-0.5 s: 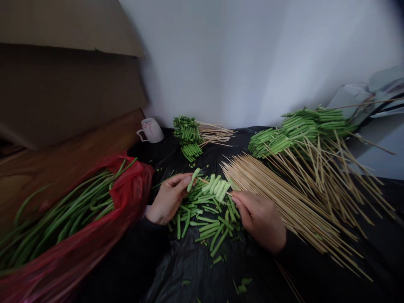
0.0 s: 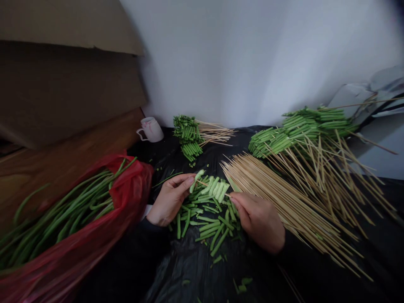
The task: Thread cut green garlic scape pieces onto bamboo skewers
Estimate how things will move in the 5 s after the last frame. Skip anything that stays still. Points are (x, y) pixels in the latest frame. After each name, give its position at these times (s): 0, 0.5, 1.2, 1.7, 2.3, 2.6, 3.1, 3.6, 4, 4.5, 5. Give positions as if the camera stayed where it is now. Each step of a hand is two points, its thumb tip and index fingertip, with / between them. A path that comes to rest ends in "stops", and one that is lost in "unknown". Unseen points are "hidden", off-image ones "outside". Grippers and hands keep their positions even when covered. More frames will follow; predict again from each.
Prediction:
bamboo skewer loaded with garlic scape pieces: (218, 189) (218, 188) (218, 190) (217, 189) (211, 185) (210, 186) (213, 178) (219, 170) (218, 171) (220, 168) (213, 177)
curved garlic scape piece: (196, 180) (195, 177) (197, 179) (199, 180) (193, 175) (195, 177) (203, 173) (210, 165) (209, 167) (211, 162) (202, 173)
cut garlic scape piece: hidden hidden hidden hidden hidden hidden hidden hidden hidden (211, 186) (191, 173)
left hand: (195, 179)/(196, 176) (194, 179)/(194, 175) (196, 181)/(195, 177) (200, 182)/(200, 177) (193, 178)/(193, 176) (196, 181)/(195, 180) (203, 183)/(200, 174) (216, 215)/(239, 223) (223, 219)/(227, 222) (207, 190)/(214, 187) (191, 177)/(191, 172)
right hand: (237, 201)/(228, 200) (237, 201)/(229, 200) (237, 201)/(229, 200) (236, 201)/(228, 201) (237, 200)/(230, 201) (237, 202)/(229, 202) (240, 195)/(234, 197) (245, 189)/(239, 191) (244, 190)/(238, 192) (246, 188)/(240, 188) (240, 194)/(233, 196)

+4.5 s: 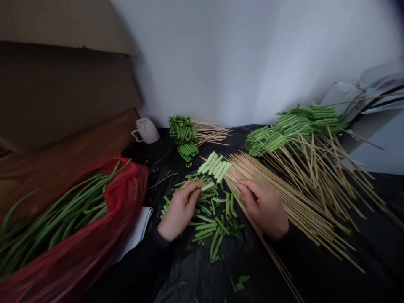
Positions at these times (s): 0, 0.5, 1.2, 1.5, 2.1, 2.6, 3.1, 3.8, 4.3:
bamboo skewer loaded with garlic scape pieces: (216, 167) (208, 177) (206, 182) (206, 182) (206, 183) (205, 184) (206, 184) (203, 184) (220, 160)
curved garlic scape piece: (206, 162) (198, 173) (196, 179) (196, 179) (196, 179) (196, 180) (196, 179) hidden hidden
cut garlic scape piece: (207, 186) (187, 173) (188, 172) (186, 173) (187, 173) (191, 174) (191, 174) (192, 176) (209, 155)
left hand: (203, 190)/(210, 187) (187, 177)/(187, 172) (188, 176)/(190, 173) (187, 176)/(189, 171) (187, 176)/(190, 173) (191, 179)/(193, 176) (191, 178)/(191, 176) (192, 179)/(191, 178) (207, 190)/(207, 183)
right hand: (242, 187)/(236, 187) (236, 193)/(230, 195) (232, 196)/(227, 197) (233, 196)/(227, 197) (232, 197)/(227, 198) (232, 198)/(226, 200) (232, 198)/(226, 197) (236, 199)/(227, 201) (246, 182)/(240, 185)

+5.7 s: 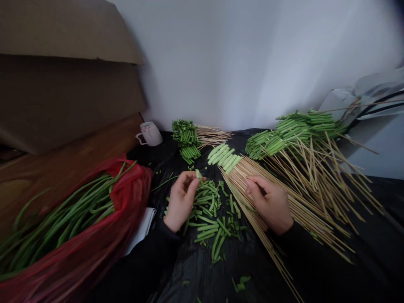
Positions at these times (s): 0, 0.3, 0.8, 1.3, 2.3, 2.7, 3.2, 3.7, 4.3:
bamboo skewer loaded with garlic scape pieces: (225, 158) (208, 177) (205, 183) (205, 183) (206, 185) (206, 184) (206, 185) (206, 185) (199, 183)
cut garlic scape piece: (198, 175) (183, 171) (187, 173) (188, 173) (191, 174) (191, 173) (191, 174) (193, 174) (187, 176)
left hand: (199, 180)/(200, 178) (184, 174)/(183, 173) (187, 176)/(187, 173) (188, 176)/(187, 174) (192, 178)/(190, 176) (190, 177)/(191, 175) (192, 178)/(191, 176) (193, 179)/(193, 178) (200, 183)/(195, 174)
right hand: (248, 182)/(244, 184) (238, 195)/(232, 194) (235, 199)/(228, 196) (235, 199)/(228, 197) (235, 200)/(229, 199) (235, 199)/(229, 199) (235, 199)/(229, 199) (236, 200)/(228, 201) (231, 199)/(225, 198)

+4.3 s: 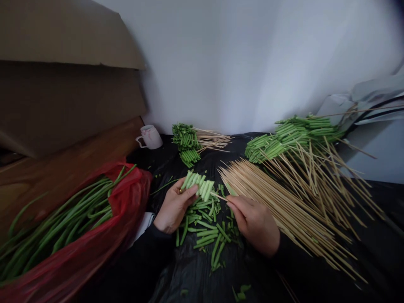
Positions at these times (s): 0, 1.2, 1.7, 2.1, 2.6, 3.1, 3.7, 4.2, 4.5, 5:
bamboo skewer loaded with garlic scape pieces: (199, 186) (198, 186) (184, 176) (184, 176) (217, 135) (225, 135) (191, 155) (193, 159) stops
left hand: (200, 187)/(195, 178) (191, 179)/(193, 179) (191, 180)/(184, 171) (203, 191)/(205, 182) (210, 200)/(213, 193) (206, 198)/(212, 192) (203, 195)/(208, 192) (193, 200)/(204, 201) (207, 204)/(207, 203) (201, 198)/(204, 199)
right hand: (232, 203)/(225, 202) (234, 206)/(224, 204) (234, 202)/(226, 201) (234, 203)/(226, 205) (267, 166)/(266, 177) (260, 153)/(263, 161) (224, 147)/(222, 150) outside unknown

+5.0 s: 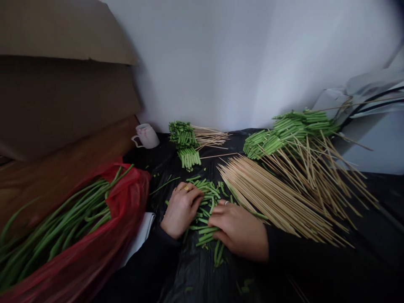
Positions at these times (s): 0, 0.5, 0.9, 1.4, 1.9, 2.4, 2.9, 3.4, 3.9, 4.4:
thin bamboo skewer: hidden hidden hidden hidden hidden hidden hidden (259, 177) (244, 173) (228, 190)
cut garlic scape piece: hidden hidden (217, 204) (216, 197) (216, 198) (217, 198) (215, 196) (216, 197) (201, 183) (185, 177)
left hand: (201, 196)/(204, 198) (205, 196)/(207, 198) (216, 207)/(216, 203) (212, 202)/(216, 198) (213, 203)/(215, 199) (213, 203)/(215, 199) (212, 202)/(213, 197) (212, 203)/(214, 198) (201, 187)/(201, 186) (187, 179)/(191, 177)
right hand: (214, 232)/(215, 231) (217, 234)/(215, 230) (223, 208)/(221, 214) (264, 177)/(263, 182) (271, 179)/(272, 183) (270, 180)/(271, 183) (268, 181)/(269, 183) (267, 180)/(269, 183) (258, 181)/(252, 180) (246, 198)/(235, 191)

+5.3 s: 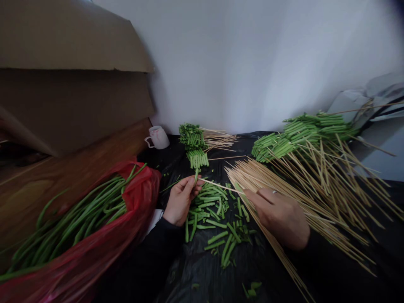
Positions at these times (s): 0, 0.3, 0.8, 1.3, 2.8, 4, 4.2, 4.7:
thin bamboo skewer: (237, 191) (238, 191) (236, 194) (238, 197) (236, 200) (235, 203) (234, 203) (231, 203)
cut garlic scape piece: (196, 176) (198, 176) (199, 176) (202, 178) (208, 181) (212, 184) (213, 184) (221, 191)
left hand: (198, 178)/(201, 177) (198, 179)/(202, 178) (199, 180)/(200, 177) (202, 182)/(201, 180) (210, 186)/(210, 188) (212, 188)/(211, 189) (213, 189)/(212, 190) (222, 196)/(221, 195)
right hand: (256, 200)/(243, 192) (257, 199)/(244, 192) (252, 203)/(246, 202) (251, 205)/(247, 209) (247, 207)/(247, 215) (243, 209)/(242, 215) (243, 209)/(242, 216) (238, 208)/(239, 218)

